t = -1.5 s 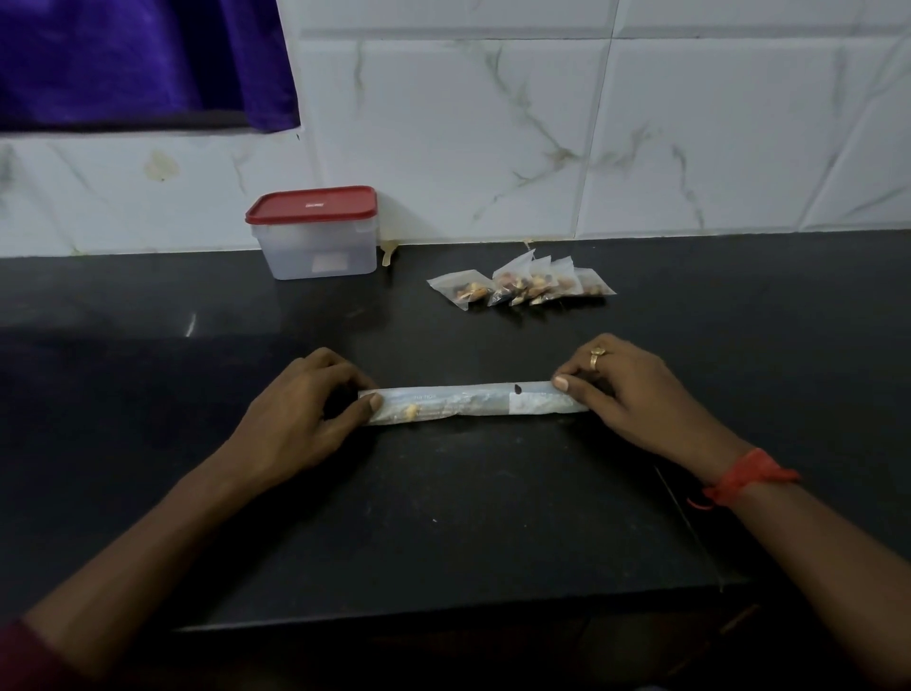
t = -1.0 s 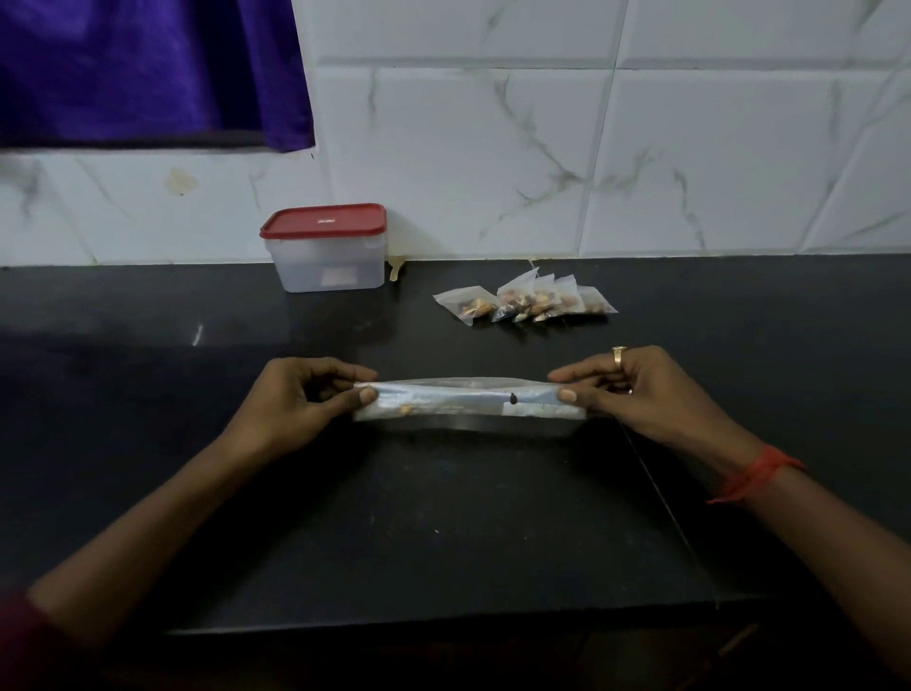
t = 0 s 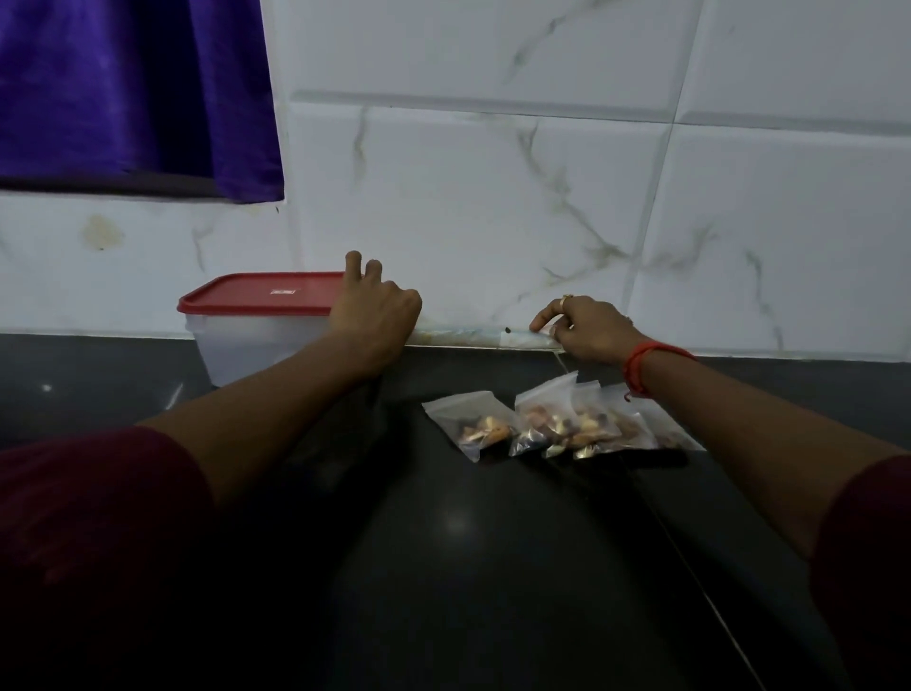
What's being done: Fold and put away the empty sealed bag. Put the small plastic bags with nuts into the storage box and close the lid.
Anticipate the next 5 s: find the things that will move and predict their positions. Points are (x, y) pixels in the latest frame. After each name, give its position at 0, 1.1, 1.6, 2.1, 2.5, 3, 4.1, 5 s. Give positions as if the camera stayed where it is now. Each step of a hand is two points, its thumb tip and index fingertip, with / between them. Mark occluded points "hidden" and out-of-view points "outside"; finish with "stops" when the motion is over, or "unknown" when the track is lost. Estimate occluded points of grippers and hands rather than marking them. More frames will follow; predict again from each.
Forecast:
folded white plastic bag: (473, 338) (461, 354) (478, 355) (482, 350) (484, 348) (465, 349) stops
clear plastic storage box: (263, 343) (263, 343) (263, 343) (263, 343) (263, 343) (263, 343) (266, 346) (419, 646)
red box lid: (278, 292) (278, 292) (278, 292) (278, 292) (278, 292) (278, 292) (270, 259) (424, 500)
left hand: (381, 315)/(386, 319) (440, 355)/(451, 345) (440, 353)/(451, 344) (442, 357)/(444, 335) (442, 351)/(436, 327) (407, 305)/(416, 280) (46, 227)/(122, 278) outside/(192, 583)
right hand: (564, 330)/(533, 331) (474, 360)/(463, 346) (515, 354)/(521, 351) (532, 356)/(520, 347) (539, 336)/(519, 335) (480, 309)/(471, 298) (353, 258)/(361, 277) (656, 620)/(640, 518)

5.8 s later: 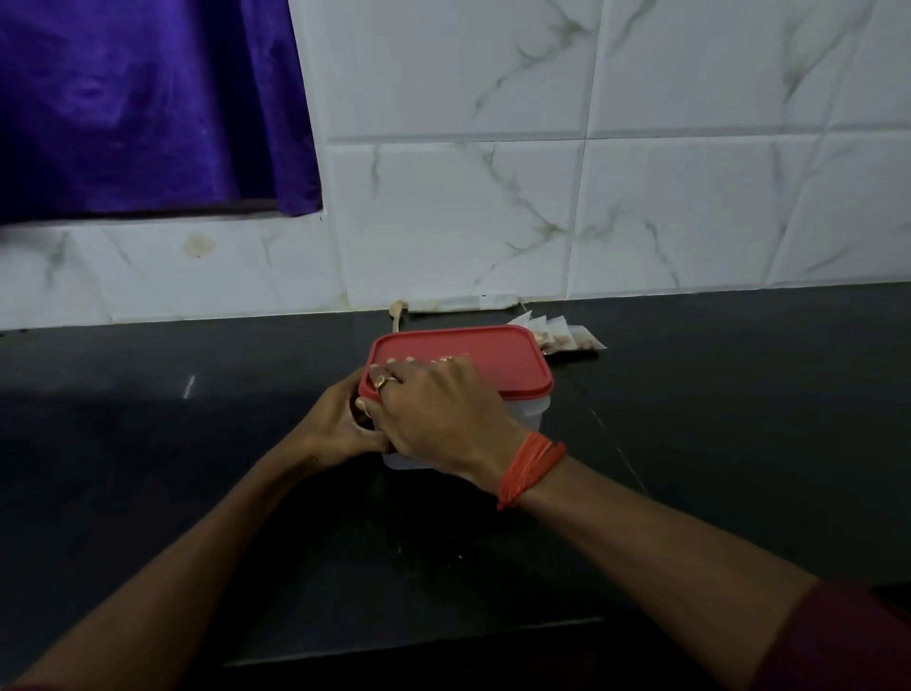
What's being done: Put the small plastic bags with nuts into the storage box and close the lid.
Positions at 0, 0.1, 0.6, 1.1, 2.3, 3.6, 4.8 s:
clear plastic storage box: (455, 420) (455, 420) (453, 401) (414, 407) (432, 411) stops
red box lid: (461, 358) (463, 358) (481, 262) (568, 375) (584, 406) stops
small bag of nuts: (468, 344) (468, 344) (468, 344) (468, 344) (468, 344) (465, 329) (411, 380)
small bag of nuts: (521, 322) (521, 322) (521, 322) (521, 322) (521, 322) (507, 323) (458, 367)
left hand: (407, 444)/(403, 381) (410, 446)/(403, 398) (411, 442)/(404, 373) (367, 452)/(373, 366) (351, 335)/(358, 355) (445, 317)/(446, 317) (397, 363)/(399, 361)
right hand: (367, 394)/(389, 386) (371, 377)/(394, 383) (471, 166)/(478, 196) (625, 314)/(619, 338) (538, 302)/(528, 304) (508, 314)/(508, 304) (463, 344)/(447, 347)

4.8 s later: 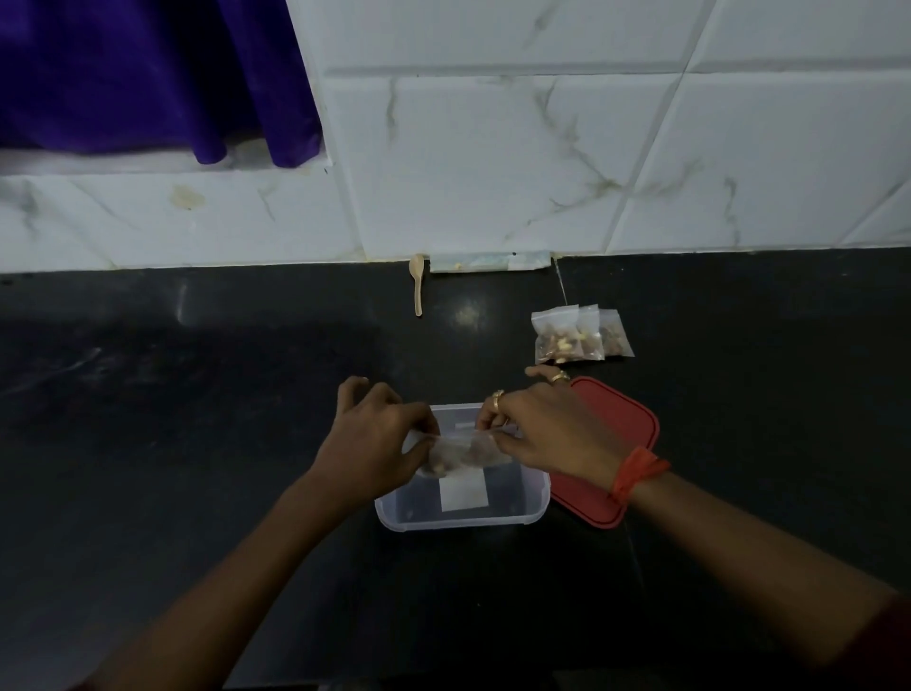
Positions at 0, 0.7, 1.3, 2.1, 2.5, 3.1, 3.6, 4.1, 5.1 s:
clear plastic storage box: (463, 477) (463, 477) (463, 477) (463, 477) (463, 477) (463, 477) (463, 477) (457, 471) (453, 445)
small bag of nuts: (557, 335) (557, 335) (560, 337) (504, 316) (445, 445) (432, 472) (432, 447) stops
small bag of nuts: (588, 333) (589, 336) (590, 339) (546, 318) (493, 360) (483, 460) (487, 454) (487, 454) hidden
small bag of nuts: (615, 335) (615, 335) (615, 335) (615, 335) (615, 335) (615, 335) (601, 328) (599, 341) (457, 445)
left hand: (429, 444)/(430, 434) (501, 349)/(487, 352) (549, 308)/(555, 295) (485, 301)/(484, 296) (423, 443)/(436, 428) (436, 447)/(438, 434) (528, 352)/(526, 345) (534, 397)/(533, 407) (521, 376)/(530, 393)
right hand: (492, 427)/(476, 423) (558, 337)/(553, 331) (595, 312)/(581, 300) (553, 299)/(549, 291) (513, 331)/(502, 322) (491, 435)/(487, 430) (607, 320)/(602, 308) (597, 318)/(594, 322) (478, 416)/(459, 410)

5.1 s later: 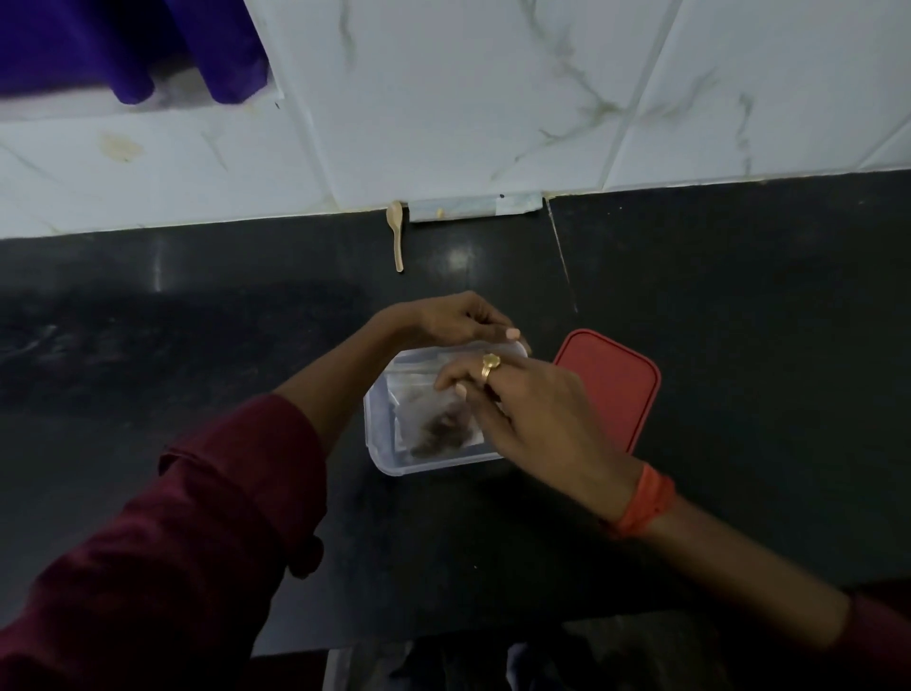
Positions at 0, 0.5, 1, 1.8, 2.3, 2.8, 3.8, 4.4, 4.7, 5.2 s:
clear plastic storage box: (441, 413) (444, 408) (453, 405) (438, 411) (513, 448) (468, 463) stops
red box lid: (608, 392) (608, 392) (595, 406) (523, 366) (464, 401) (455, 402) stops
small bag of nuts: (441, 423) (456, 410) (466, 415) (466, 415) hidden hidden hidden hidden hidden hidden
left hand: (511, 336)/(522, 354) (512, 334)/(522, 349) (414, 312)/(431, 312) (359, 359)/(397, 364) (386, 372)/(391, 350) (374, 363)/(378, 342) (442, 386)/(426, 336) (394, 384)/(370, 344) (384, 433)/(397, 413) (400, 402)/(363, 353)
right hand: (465, 388)/(443, 382) (474, 392)/(454, 378) (610, 375)/(653, 354) (500, 398)/(484, 355) (406, 468)/(390, 403) (505, 370)/(505, 324) (466, 388)/(490, 325) (524, 378)/(539, 330) (540, 427)/(536, 400) (513, 384)/(538, 327)

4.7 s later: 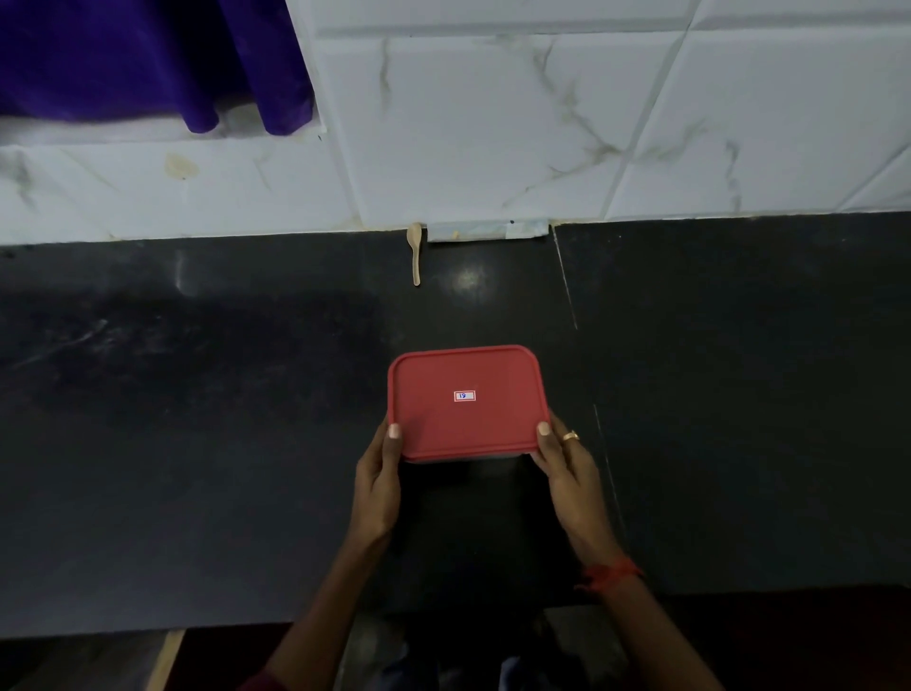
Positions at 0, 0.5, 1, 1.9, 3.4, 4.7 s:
clear plastic storage box: (468, 457) (470, 455) (470, 455) (461, 446) (347, 259) (344, 259)
red box lid: (465, 400) (466, 396) (468, 393) (458, 388) (344, 215) (342, 215)
left hand: (399, 423)/(410, 409) (416, 394)/(385, 352) (462, 378)/(451, 335) (389, 419)/(403, 406) (285, 233)/(311, 247) (279, 228)/(306, 240)
right hand: (537, 424)/(535, 403) (515, 383)/(539, 336) (476, 376)/(475, 338) (537, 401)/(520, 387) (399, 227)/(405, 223) (397, 234)/(399, 226)

